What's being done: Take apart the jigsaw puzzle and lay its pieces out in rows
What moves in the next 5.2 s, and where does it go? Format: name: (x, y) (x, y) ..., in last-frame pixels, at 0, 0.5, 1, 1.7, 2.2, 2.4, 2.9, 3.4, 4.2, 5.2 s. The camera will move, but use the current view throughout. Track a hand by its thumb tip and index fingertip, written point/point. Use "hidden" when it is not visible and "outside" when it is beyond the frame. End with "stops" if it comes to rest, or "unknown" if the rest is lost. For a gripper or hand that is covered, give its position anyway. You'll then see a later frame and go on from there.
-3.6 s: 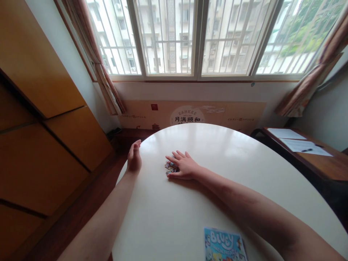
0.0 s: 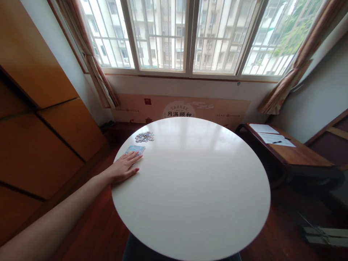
Bluey picture card: (132, 154) (133, 151) (133, 151) (133, 151) (133, 151) (133, 151) (134, 155) (154, 159) (197, 201) (192, 207)
left hand: (140, 169)/(142, 158) (180, 175)/(184, 172) (188, 164)/(182, 167) (186, 158)/(181, 163) (170, 143)/(168, 148) (147, 142)/(144, 143) (136, 152)/(132, 148) (155, 154)/(151, 151) (195, 189)/(187, 182) (152, 132)/(150, 132)

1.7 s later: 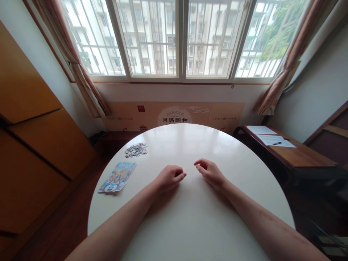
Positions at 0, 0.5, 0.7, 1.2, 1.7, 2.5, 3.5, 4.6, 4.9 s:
pile of jigsaw pieces: (136, 150) (136, 150) (136, 150) (136, 150) (136, 150) (136, 150) (141, 150) (155, 151) (171, 159)
Bluey picture card: (118, 177) (118, 177) (118, 177) (121, 179) (147, 183) (205, 242) (199, 248) stops
left hand: (186, 174)/(181, 180) (167, 157)/(164, 162) (140, 157)/(136, 158) (126, 170)/(122, 165) (150, 170)/(144, 167) (201, 218)/(190, 206) (145, 145)/(143, 144) (160, 155)/(160, 147) (177, 164)/(176, 154)
right hand: (197, 166)/(194, 166) (195, 167)/(193, 170) (195, 167)/(194, 170) (196, 167)/(194, 170) (196, 167)/(194, 169) (198, 164)/(196, 165) (200, 161)/(198, 164) (194, 170)/(191, 171) (197, 185)/(193, 185)

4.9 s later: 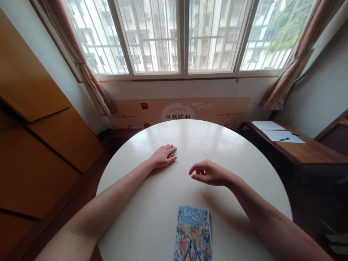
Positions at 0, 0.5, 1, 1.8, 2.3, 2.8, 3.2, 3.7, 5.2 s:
pile of jigsaw pieces: (171, 154) (188, 167) (193, 176) (189, 180) stops
Bluey picture card: (194, 239) (194, 245) (187, 222) stops
light blue jigsaw piece: hidden hidden hidden hidden (199, 177) (199, 160) (191, 157) (169, 150) hidden
left hand: (176, 158)/(177, 148) (195, 172)/(193, 160) (199, 181)/(200, 170) (185, 171)/(190, 164) (179, 166)/(185, 163) (178, 163)/(184, 160) (175, 158)/(183, 155) (168, 151)/(172, 154) (176, 156)/(178, 158)
right hand: (193, 177)/(191, 177) (199, 217)/(195, 210) (193, 207)/(201, 203) (204, 167)/(194, 167) (211, 175)/(198, 181) (206, 162)/(200, 161) (205, 157)/(197, 153) (203, 152)/(198, 144) (201, 154)/(194, 152)

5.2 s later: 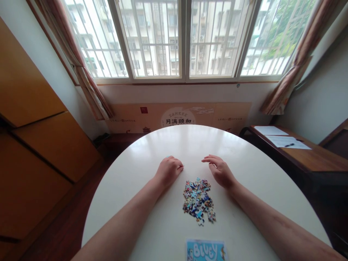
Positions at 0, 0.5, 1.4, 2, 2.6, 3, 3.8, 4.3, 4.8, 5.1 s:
light blue jigsaw piece: hidden (182, 164) (182, 164) (184, 164) (176, 156) (173, 156) stops
left hand: (182, 167)/(184, 169) (164, 160)/(167, 160) (162, 161)/(168, 158) (185, 170)/(183, 165) (174, 161)/(173, 153) (180, 164)/(175, 157) (169, 160)/(166, 155) (167, 161)/(166, 156) (173, 163)/(173, 156) (171, 162)/(171, 156)

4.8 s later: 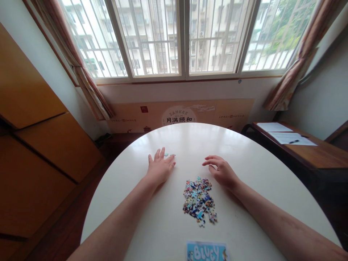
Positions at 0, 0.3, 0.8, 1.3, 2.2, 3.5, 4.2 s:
light blue jigsaw piece: hidden hidden (199, 178) (197, 169) (190, 173) (178, 156) (177, 155)
left hand: (174, 162)/(173, 155) (171, 161)/(172, 155) (184, 169)/(187, 168) (188, 179)/(192, 179) (189, 173)/(189, 170) (170, 165)/(178, 156) (157, 162)/(165, 154)
right hand: (211, 167)/(202, 166) (211, 166)/(203, 166) (211, 176)/(199, 179) (211, 171)/(198, 166) (207, 172)/(195, 169) (208, 173)/(198, 171) (208, 173)/(198, 172)

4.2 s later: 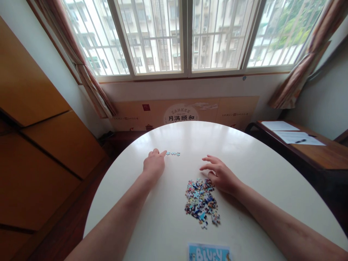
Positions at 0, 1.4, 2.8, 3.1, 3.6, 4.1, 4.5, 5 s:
left hand: (158, 161)/(166, 152) (168, 161)/(174, 156) (165, 160)/(171, 154) (162, 155)/(163, 151) (163, 150)/(164, 151) (166, 151)/(167, 151) stops
right hand: (211, 173)/(200, 172) (210, 173)/(200, 172) (210, 173)/(200, 172) (211, 172)/(200, 168) (186, 154)/(182, 154) (178, 152)/(174, 152) (176, 154)/(172, 154) (178, 152)/(172, 152)

